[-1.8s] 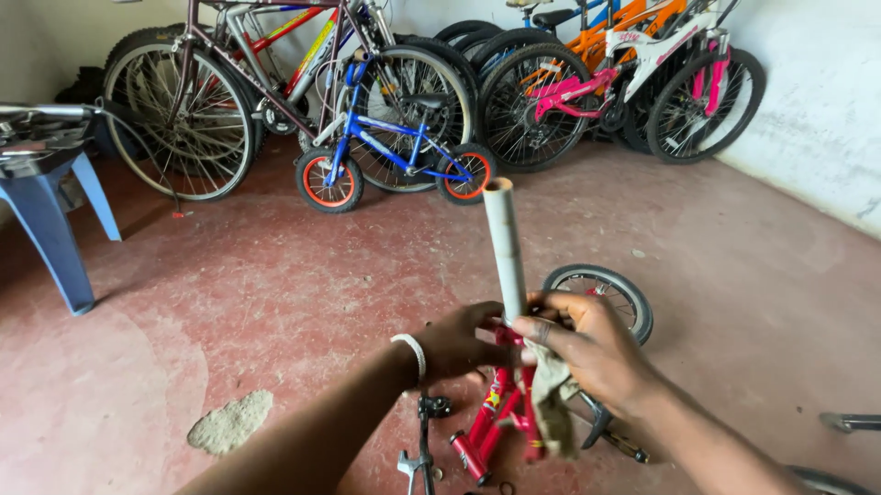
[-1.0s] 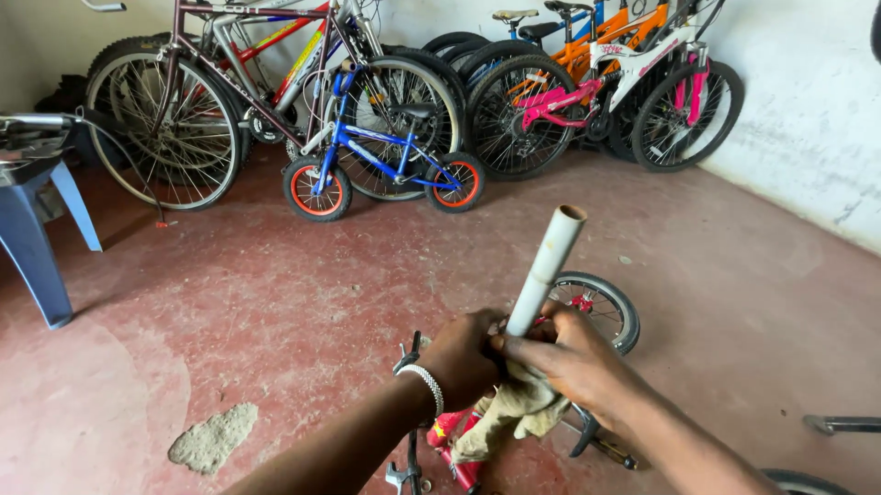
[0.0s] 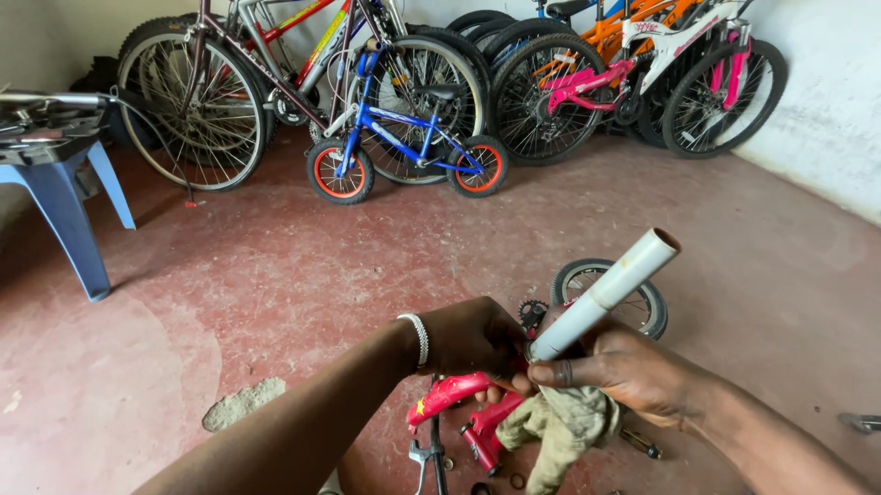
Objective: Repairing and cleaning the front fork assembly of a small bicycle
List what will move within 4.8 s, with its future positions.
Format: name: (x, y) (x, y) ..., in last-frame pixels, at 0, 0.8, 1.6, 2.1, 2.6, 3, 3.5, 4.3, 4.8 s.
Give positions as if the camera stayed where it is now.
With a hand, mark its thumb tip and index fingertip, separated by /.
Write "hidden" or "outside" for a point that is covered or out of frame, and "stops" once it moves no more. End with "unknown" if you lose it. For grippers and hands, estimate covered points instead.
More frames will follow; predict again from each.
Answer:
red bicycle fork with grey steerer tube: (537, 353) (527, 384) (514, 442) (520, 372) (464, 290) (507, 314) (489, 298) (448, 268) (492, 310)
dirty beige rag: (562, 426) (559, 448) (556, 465) (543, 400) (547, 394) (546, 385) (548, 345) (544, 352) (579, 358)
left hand: (520, 380)/(525, 381) (512, 409)/(531, 404) (499, 464)/(501, 467) (499, 404)/(506, 406) (516, 301)/(491, 320) (546, 347)/(548, 328) (522, 317)/(517, 303) (495, 279)/(482, 279) (531, 347)/(526, 335)
right hand: (533, 375)/(535, 362) (537, 404)/(531, 392) (518, 440)/(550, 446) (550, 355)/(545, 352) (554, 333)/(541, 323) (568, 323)/(563, 317) (595, 312)/(591, 297) (608, 335)/(599, 318) (602, 270)/(619, 261)

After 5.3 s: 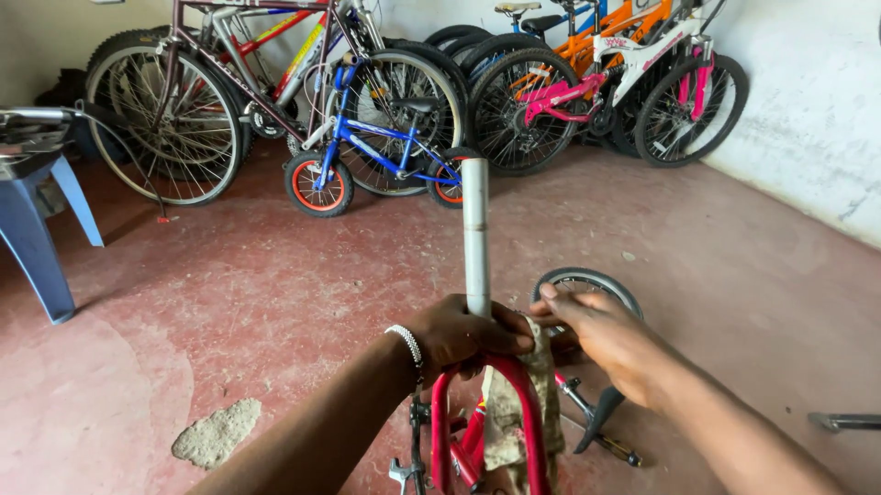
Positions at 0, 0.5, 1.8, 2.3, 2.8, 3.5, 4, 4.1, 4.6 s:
red bicycle fork with grey steerer tube: (479, 316) (497, 323) (520, 312) (486, 323) (515, 333) (504, 338) (482, 368) (483, 372) (500, 318)
dirty beige rag: (520, 406) (585, 346) (528, 377) (499, 385) (522, 388) (515, 404) (522, 429) (526, 427) (545, 332)
left hand: (526, 347)/(525, 328) (518, 351)/(512, 332) (516, 342)/(506, 334) (487, 361)/(481, 355) (510, 375)/(491, 373) (488, 391)/(481, 379) (466, 400)/(470, 383) (468, 417)/(469, 397) (510, 359)/(512, 347)
right hand: (539, 289)/(528, 313) (557, 277)/(565, 281) (502, 296)/(517, 319) (488, 329)/(492, 330) (491, 330)/(497, 345) (487, 350)/(494, 337) (496, 373)/(485, 350) (504, 367)/(493, 345) (537, 304)/(544, 288)

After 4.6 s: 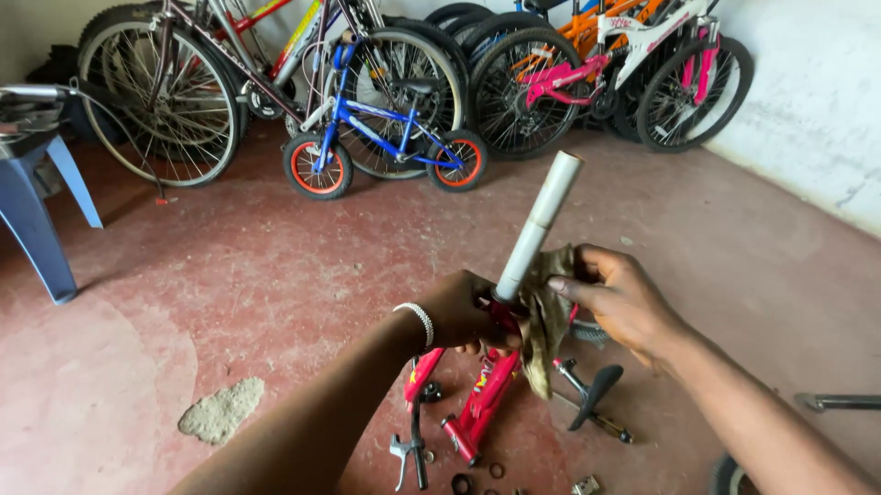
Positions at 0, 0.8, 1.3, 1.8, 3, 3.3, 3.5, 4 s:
red bicycle fork with grey steerer tube: (501, 302) (495, 310) (470, 297) (451, 319) (466, 295) (461, 297) (450, 293) (449, 299)
dirty beige rag: (545, 316) (509, 326) (506, 392) (473, 372) (564, 335) (539, 329) (510, 360) (495, 386)
left hand: (511, 343)/(513, 331) (495, 315)/(489, 316) (470, 300)/(470, 299) (455, 298)/(459, 296) (488, 284)/(483, 288) (466, 280)/(470, 300) (447, 280)/(447, 288) (466, 254)/(460, 283)
right hand: (538, 289)/(545, 273) (530, 291)/(513, 273) (499, 330)/(508, 336) (495, 310)/(494, 324) (595, 265)/(598, 249) (512, 294)/(529, 278) (487, 305)/(493, 321) (440, 319)/(470, 351)

